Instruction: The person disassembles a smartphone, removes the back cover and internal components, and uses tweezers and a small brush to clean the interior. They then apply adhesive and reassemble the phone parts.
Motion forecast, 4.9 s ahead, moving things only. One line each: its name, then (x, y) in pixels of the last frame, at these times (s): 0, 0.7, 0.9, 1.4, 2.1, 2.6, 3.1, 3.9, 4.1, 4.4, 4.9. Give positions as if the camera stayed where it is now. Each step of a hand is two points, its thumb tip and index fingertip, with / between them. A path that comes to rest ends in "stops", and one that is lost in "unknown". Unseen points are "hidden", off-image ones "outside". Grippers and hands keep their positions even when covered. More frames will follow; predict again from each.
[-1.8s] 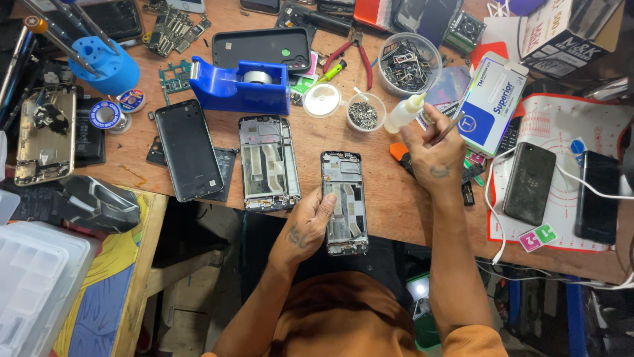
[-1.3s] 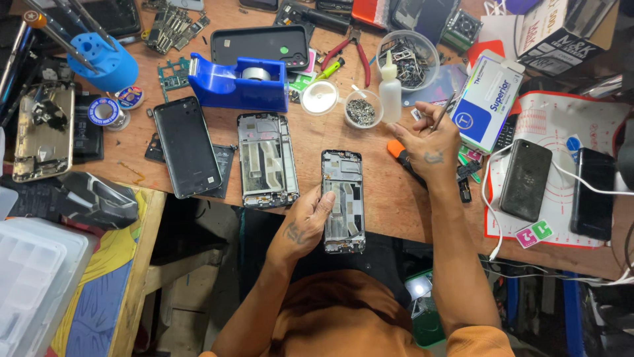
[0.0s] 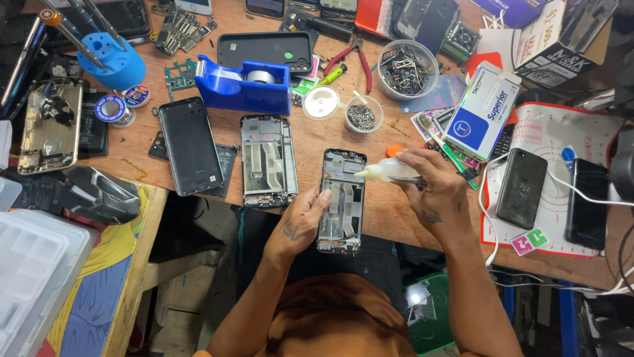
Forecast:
metal tweezers: (406, 179) (399, 179) (399, 178) (400, 177) (407, 127) (427, 135) (406, 181) (379, 176) (380, 182) (362, 176) (362, 175)
small translucent squeeze bottle: (390, 171) (387, 170) (387, 169) (385, 168) (403, 119) (395, 121) stops
left hand: (329, 189)/(346, 195) (329, 191)/(348, 192) (329, 192)/(348, 194) (330, 194)/(349, 194) (340, 196)/(343, 199) (330, 201)/(318, 178) (333, 210)/(318, 185) (322, 178)/(317, 151) (322, 176)/(318, 155) (324, 175)/(321, 167) (328, 176)/(320, 168)
right hand: (395, 179)/(399, 152) (407, 175)/(397, 151) (407, 176)/(397, 152) (401, 175)/(398, 150) (385, 130)/(407, 118) (405, 148)/(425, 143) (376, 181)/(378, 171) (369, 181)/(367, 171) (370, 187)/(369, 175) (376, 186)/(375, 175) (375, 182)/(370, 173)

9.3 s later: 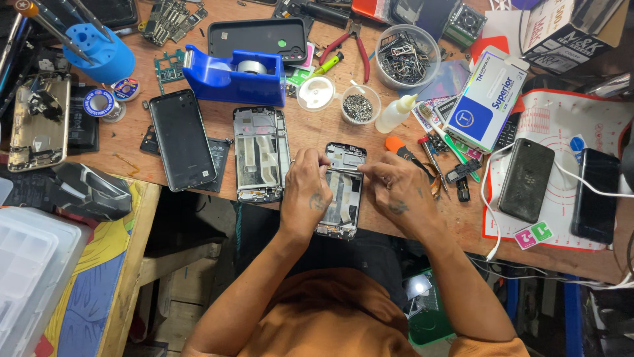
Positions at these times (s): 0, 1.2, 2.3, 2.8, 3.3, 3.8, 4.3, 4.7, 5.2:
metal tweezers: (359, 172) (358, 172) (356, 171) (355, 171) (356, 169) (356, 169) (359, 169) (379, 170) (393, 193)
left hand: (322, 166)/(323, 163) (321, 167)/(322, 164) (319, 167)/(321, 164) (321, 167)/(322, 162) (321, 166)/(322, 161) (320, 167)/(322, 160) (320, 164)/(322, 160) (322, 157)/(322, 153) (377, 175)/(378, 170)
right hand: (368, 181)/(361, 170) (370, 180)/(361, 170) (366, 179)/(360, 171) (366, 185)/(359, 171) (364, 175)/(358, 167) (366, 175)/(356, 166) (368, 174)/(357, 164) (386, 178)/(384, 163) (383, 191)/(382, 186)

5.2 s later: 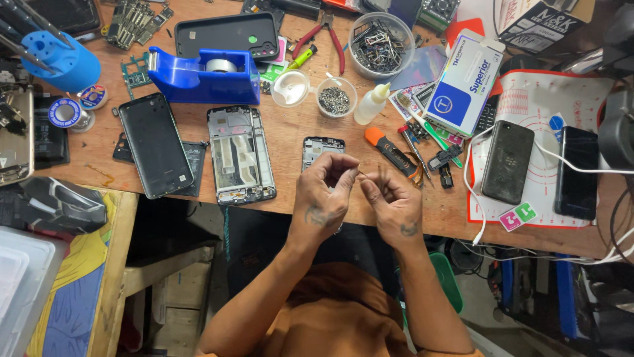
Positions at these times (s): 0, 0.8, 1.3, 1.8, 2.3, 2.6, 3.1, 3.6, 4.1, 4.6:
gray phone chassis with ribbon cables: (322, 178) (322, 178) (322, 178) (322, 178) (322, 178) (320, 189) (310, 184) (276, 170) (223, 152) (222, 152)
metal tweezers: (374, 184) (408, 120) (401, 114) (432, 126) (358, 184) (362, 194) (364, 180) (352, 171) (349, 178) (349, 178)
left hand: (355, 167)/(357, 163) (388, 111)/(381, 72) (385, 100)/(376, 90) (386, 103)/(375, 68) (294, 214)/(283, 207) (304, 221)/(294, 217) (297, 216)/(282, 190) (262, 209)/(251, 184) (211, 184)/(196, 163) (231, 194)/(189, 170)
right hand: (364, 184)/(363, 179) (405, 122)/(409, 127) (395, 116)/(401, 121) (418, 129)/(416, 134) (349, 191)/(350, 184) (351, 202)/(351, 192) (360, 192)/(363, 180) (354, 180)/(359, 168) (302, 188)/(306, 172) (248, 215)/(250, 176)

